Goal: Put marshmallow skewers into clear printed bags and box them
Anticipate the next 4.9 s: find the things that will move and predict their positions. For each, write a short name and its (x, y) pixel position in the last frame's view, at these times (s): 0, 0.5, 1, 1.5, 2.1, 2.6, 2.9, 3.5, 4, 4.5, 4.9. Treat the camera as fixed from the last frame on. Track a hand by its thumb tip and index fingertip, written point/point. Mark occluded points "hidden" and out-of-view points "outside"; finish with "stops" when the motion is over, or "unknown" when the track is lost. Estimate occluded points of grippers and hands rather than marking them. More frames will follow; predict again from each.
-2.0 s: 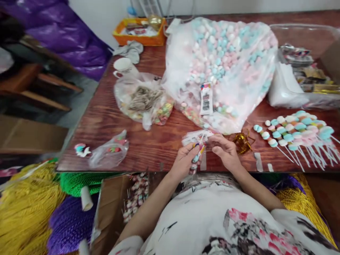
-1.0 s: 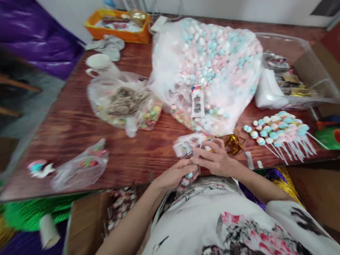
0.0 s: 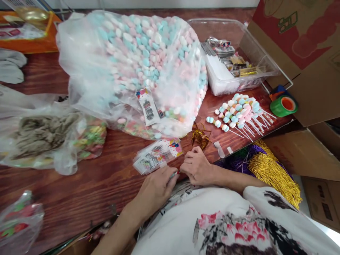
marshmallow skewer in a printed bag: (173, 177) (170, 173) (159, 179) (154, 184) (163, 180) (148, 185) (152, 179) (158, 182) stops
gold twist tie: hidden hidden hidden hidden hidden hidden (186, 143) (157, 173) (159, 174) (157, 175) (156, 176)
left hand: (178, 177)/(178, 182) (170, 177)/(174, 176) (160, 175)/(163, 173) (156, 177)/(161, 174) (165, 173)/(169, 169) (150, 174)/(153, 172) (151, 173)/(156, 173) (161, 172)/(167, 172) (162, 178)/(168, 181) (160, 179)/(165, 188) (157, 180)/(164, 189)
right hand: (184, 171)/(184, 174) (204, 122)/(204, 125) (208, 118)/(205, 120) (204, 120)/(203, 122) (204, 130)/(202, 133) (194, 142)/(192, 143) (190, 149)/(188, 150) (171, 172)/(163, 176) (167, 176)/(158, 182) (166, 177)/(158, 177) (168, 176)/(169, 179)

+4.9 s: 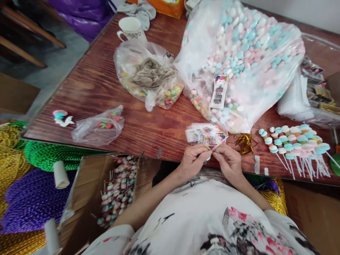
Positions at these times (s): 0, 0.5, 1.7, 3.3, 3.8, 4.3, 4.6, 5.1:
marshmallow skewer in a printed bag: (208, 156) (212, 151) (191, 184) hidden hidden hidden hidden hidden
gold twist tie: (208, 148) (213, 148) (207, 174) hidden hidden hidden hidden hidden
pastel marshmallow skewer: hidden hidden hidden hidden hidden (282, 147) (282, 147) (284, 138)
left hand: (211, 152)/(210, 162) (214, 153)/(214, 162) (205, 189)/(203, 189) unknown
right hand: (216, 154)/(215, 157) (212, 158)/(213, 160) (209, 182)/(207, 183) (172, 156)/(181, 162) (258, 147)/(253, 144) (278, 157)/(279, 152) (277, 160)/(276, 161) (297, 141)/(296, 140)

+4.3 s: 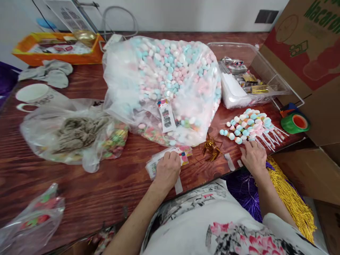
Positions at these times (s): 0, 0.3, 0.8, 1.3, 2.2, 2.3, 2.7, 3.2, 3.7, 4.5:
pastel marshmallow skewer: (243, 136) (243, 136) (236, 132) (233, 138) (237, 126) (235, 125) (234, 135) (235, 134) (234, 140) (240, 162)
left hand: (174, 162)/(176, 161) (174, 172)/(178, 163) (172, 164)/(176, 159) (170, 162)/(171, 167) (173, 165)/(169, 171) (172, 165)/(170, 170) (170, 168)/(173, 169) (171, 167)/(171, 170) (174, 168)/(174, 163) (176, 168)/(176, 160)
right hand: (242, 148)/(243, 143) (243, 151)/(244, 152) (241, 132)/(242, 131) (239, 133)/(237, 135) (244, 122)/(242, 125) (243, 122)/(242, 124) (242, 127)/(241, 132) (242, 130)/(242, 132) (243, 135)/(242, 138) (250, 162)/(247, 163)

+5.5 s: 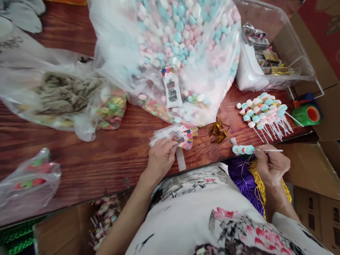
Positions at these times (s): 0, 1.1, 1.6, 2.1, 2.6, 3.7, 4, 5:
pastel marshmallow skewer: (246, 149) (202, 140) (201, 143) (195, 151) (191, 155) (194, 150) (197, 149) (191, 162)
clear printed bag: (177, 140) (175, 141) (179, 144) (180, 154) (185, 155) (184, 154) (185, 152) (180, 170)
left hand: (177, 146)/(179, 145) (177, 148)/(181, 147) (180, 152)/(183, 148) (190, 157)/(188, 149) (191, 156)/(189, 159) (184, 159)/(183, 158) (177, 160)/(180, 156) (196, 187)/(185, 178)
right hand: (255, 151)/(253, 151) (219, 139)/(217, 140) (218, 136)/(216, 138) (215, 142)/(213, 144) (203, 152)/(200, 153) (207, 142)/(206, 146) (209, 141)/(210, 146) (204, 154)/(203, 159)

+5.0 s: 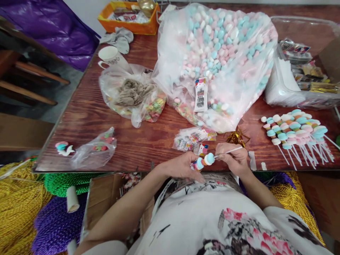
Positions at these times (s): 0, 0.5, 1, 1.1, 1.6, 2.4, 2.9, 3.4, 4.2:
pastel marshmallow skewer: (206, 161) (211, 156) (213, 157) (213, 157) (213, 159) (214, 155) (210, 158) (208, 159) (202, 162)
clear printed bag: (196, 165) (199, 161) (200, 164) (199, 165) (199, 168) (202, 160) (202, 164) (197, 162) (197, 165)
left hand: (206, 185)/(198, 174) (209, 171)/(208, 159) (208, 170)/(204, 170) (207, 173)/(203, 172) (208, 182)/(203, 175) (212, 168)/(207, 161) (208, 170)/(207, 164) (212, 174)/(208, 164) (209, 172)/(207, 162)
right hand: (220, 157)/(218, 161) (223, 147)/(224, 155) (228, 147)/(226, 150) (230, 148)/(228, 150) (230, 150)/(227, 152) (231, 145)/(229, 149) (226, 151)/(223, 151) (225, 156)/(222, 157) (210, 156)/(208, 161)

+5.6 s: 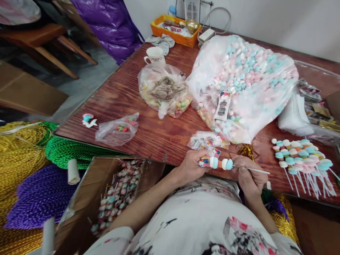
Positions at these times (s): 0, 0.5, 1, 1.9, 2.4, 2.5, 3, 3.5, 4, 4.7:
pastel marshmallow skewer: (222, 164) (215, 170) (213, 168) (213, 170) (219, 157) (221, 156) (220, 161) (219, 164) (218, 156) (197, 164)
clear printed bag: (204, 162) (204, 164) (205, 168) (204, 171) (208, 160) (208, 159) (210, 163) (204, 167) (207, 155) (181, 142)
left hand: (209, 166)/(206, 166) (204, 165)/(205, 165) (209, 168)/(208, 170) (217, 189)/(212, 181) (211, 169)/(211, 158) (213, 165)/(209, 163) (215, 168)/(210, 166) (215, 184)/(209, 173) (212, 166)/(209, 151) (183, 138)/(194, 144)
right hand: (242, 170)/(237, 171) (233, 180)/(227, 181) (225, 172)/(220, 174) (224, 172)/(220, 171) (234, 152)/(231, 160) (236, 151)/(233, 155) (231, 157)/(228, 162) (238, 164)/(232, 164) (232, 161)/(226, 161) (216, 181)/(207, 179)

